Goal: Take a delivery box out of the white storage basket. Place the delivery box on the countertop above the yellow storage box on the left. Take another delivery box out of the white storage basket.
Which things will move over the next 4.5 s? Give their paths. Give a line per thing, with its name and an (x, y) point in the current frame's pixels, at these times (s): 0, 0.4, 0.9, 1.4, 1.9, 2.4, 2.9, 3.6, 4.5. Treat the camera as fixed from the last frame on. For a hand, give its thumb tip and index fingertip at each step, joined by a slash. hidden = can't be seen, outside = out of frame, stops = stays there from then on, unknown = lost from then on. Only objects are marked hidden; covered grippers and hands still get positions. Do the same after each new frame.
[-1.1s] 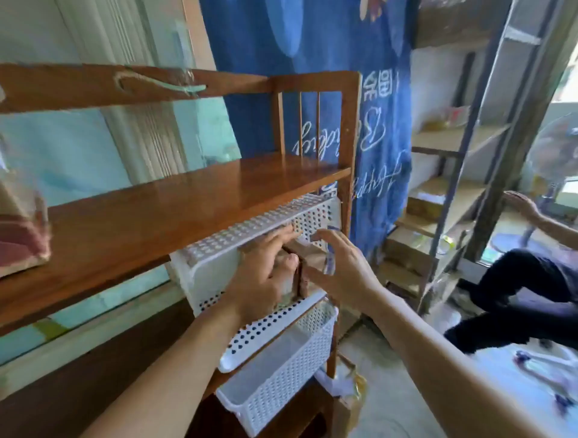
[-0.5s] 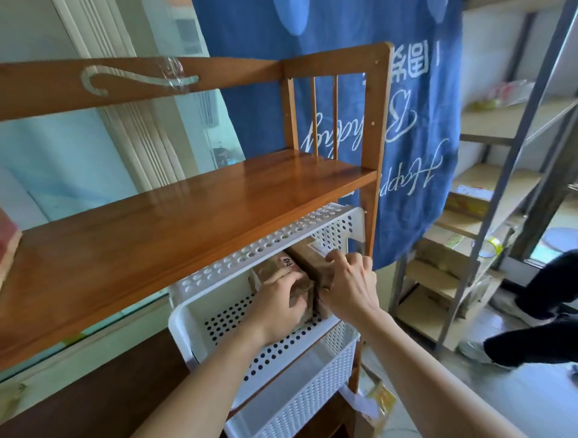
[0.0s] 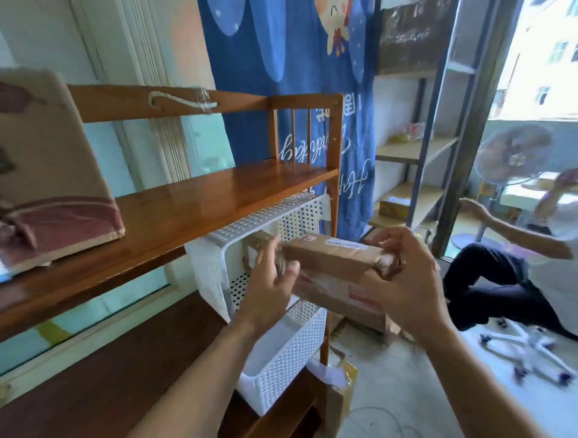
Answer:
long brown cardboard delivery box: (336, 279) outside hidden hidden hidden hidden hidden hidden hidden
left hand: (294, 258)/(281, 231) outside unknown
right hand: (365, 274)/(370, 243) (164, 418)/(168, 375) unknown

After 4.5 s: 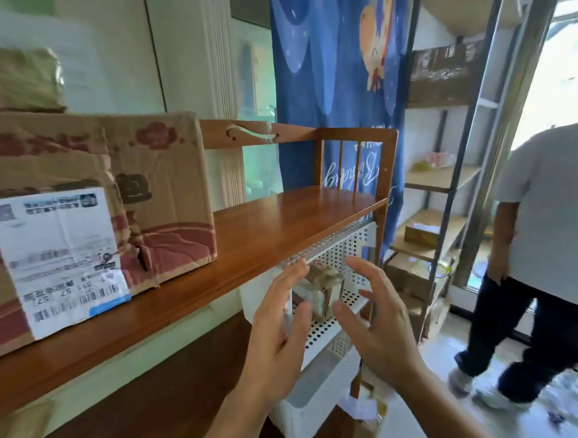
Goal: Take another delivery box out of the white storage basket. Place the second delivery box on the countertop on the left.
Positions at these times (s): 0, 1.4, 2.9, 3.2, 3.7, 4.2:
small crumpled taped delivery box: (317, 289) outside hidden hidden hidden hidden
left hand: (309, 296)/(311, 262) outside unknown
right hand: (333, 301)/(341, 261) outside unknown

